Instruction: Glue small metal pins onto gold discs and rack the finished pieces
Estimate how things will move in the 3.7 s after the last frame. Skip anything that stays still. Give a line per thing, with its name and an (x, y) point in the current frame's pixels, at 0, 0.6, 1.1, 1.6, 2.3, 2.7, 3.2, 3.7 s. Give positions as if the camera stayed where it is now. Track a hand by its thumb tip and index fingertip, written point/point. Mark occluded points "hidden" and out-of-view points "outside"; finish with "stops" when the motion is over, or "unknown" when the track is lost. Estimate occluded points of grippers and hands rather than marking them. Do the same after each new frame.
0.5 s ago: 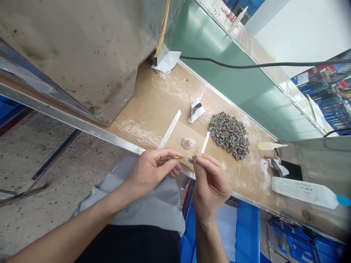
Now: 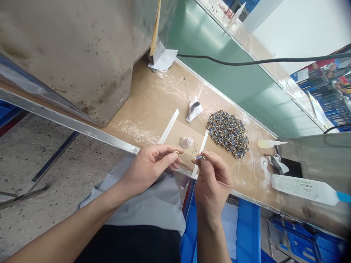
small metal pin with blue part: (200, 157) (199, 158) (190, 157) (183, 158) (182, 159) (180, 160) (179, 160) (182, 164)
small gold disc: (177, 153) (178, 156) (179, 158) (178, 158) (177, 158) (177, 159) (177, 159) (181, 162)
left hand: (179, 153)/(186, 152) (180, 153)/(185, 155) (184, 162)/(188, 153) (183, 161)/(189, 152) (182, 162)/(188, 152) (181, 162)/(188, 153) (180, 162)/(188, 155) (181, 166)/(189, 161)
right hand: (204, 159)/(205, 157) (203, 160)/(205, 156) (196, 160)/(194, 158) (188, 161)/(186, 158) (186, 162)/(184, 158) (186, 163)/(182, 159) (186, 164)/(179, 161) (186, 172)/(181, 169)

